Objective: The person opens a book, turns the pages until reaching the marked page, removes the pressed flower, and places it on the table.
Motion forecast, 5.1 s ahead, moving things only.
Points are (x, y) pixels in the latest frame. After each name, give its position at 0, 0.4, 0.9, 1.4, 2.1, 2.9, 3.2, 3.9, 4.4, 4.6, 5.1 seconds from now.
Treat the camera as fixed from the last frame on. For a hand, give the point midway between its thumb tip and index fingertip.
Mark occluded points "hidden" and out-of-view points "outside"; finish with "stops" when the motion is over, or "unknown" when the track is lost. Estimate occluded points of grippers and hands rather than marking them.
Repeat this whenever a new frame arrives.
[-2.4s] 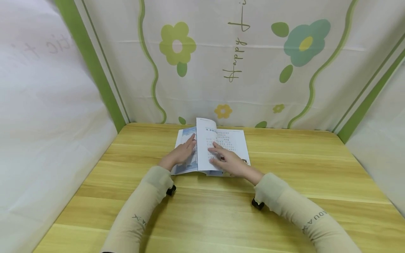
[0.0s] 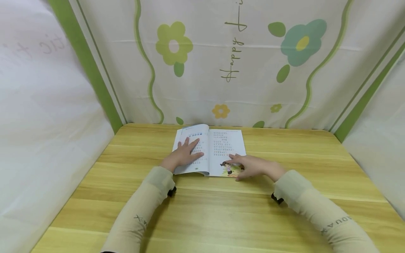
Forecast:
right hand: (232, 172) (235, 172) (242, 170) (242, 166) (237, 155) (227, 140) (213, 148) (204, 160) (202, 161) (202, 162) (212, 164)

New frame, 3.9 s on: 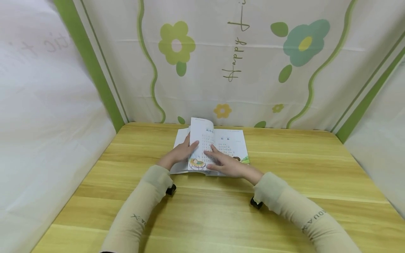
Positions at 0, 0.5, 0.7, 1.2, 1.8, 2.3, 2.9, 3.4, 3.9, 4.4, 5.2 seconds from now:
left hand: (194, 135) (199, 141) (201, 144) (201, 147) (204, 148) (210, 151) unknown
right hand: (206, 160) (203, 160) (203, 161) (214, 164) (232, 173) (232, 172) (235, 171) (238, 171) (241, 168) (238, 159) (230, 137)

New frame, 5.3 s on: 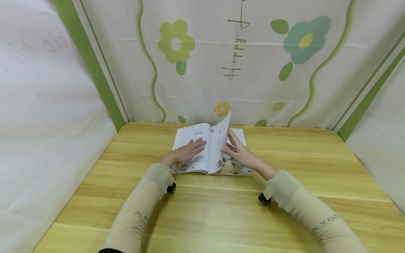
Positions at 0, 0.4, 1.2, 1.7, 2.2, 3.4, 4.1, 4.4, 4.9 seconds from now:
left hand: (205, 145) (197, 134) (203, 136) (208, 143) (207, 143) (203, 143) (202, 146) (202, 146) unknown
right hand: (226, 137) (212, 149) (205, 155) (206, 156) (215, 153) (237, 146) (237, 150) (236, 151) (239, 152)

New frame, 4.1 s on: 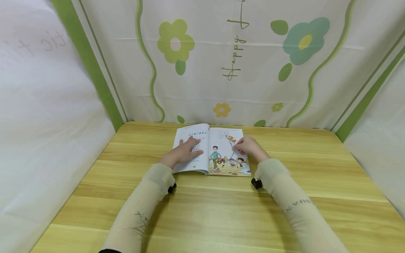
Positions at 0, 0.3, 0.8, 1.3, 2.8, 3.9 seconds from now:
orange pressed flower: (231, 141) (231, 142) (230, 142) (230, 141) (254, 140) (267, 141)
right hand: (236, 150) (235, 151) (238, 153) (238, 151) (259, 143) (274, 149)

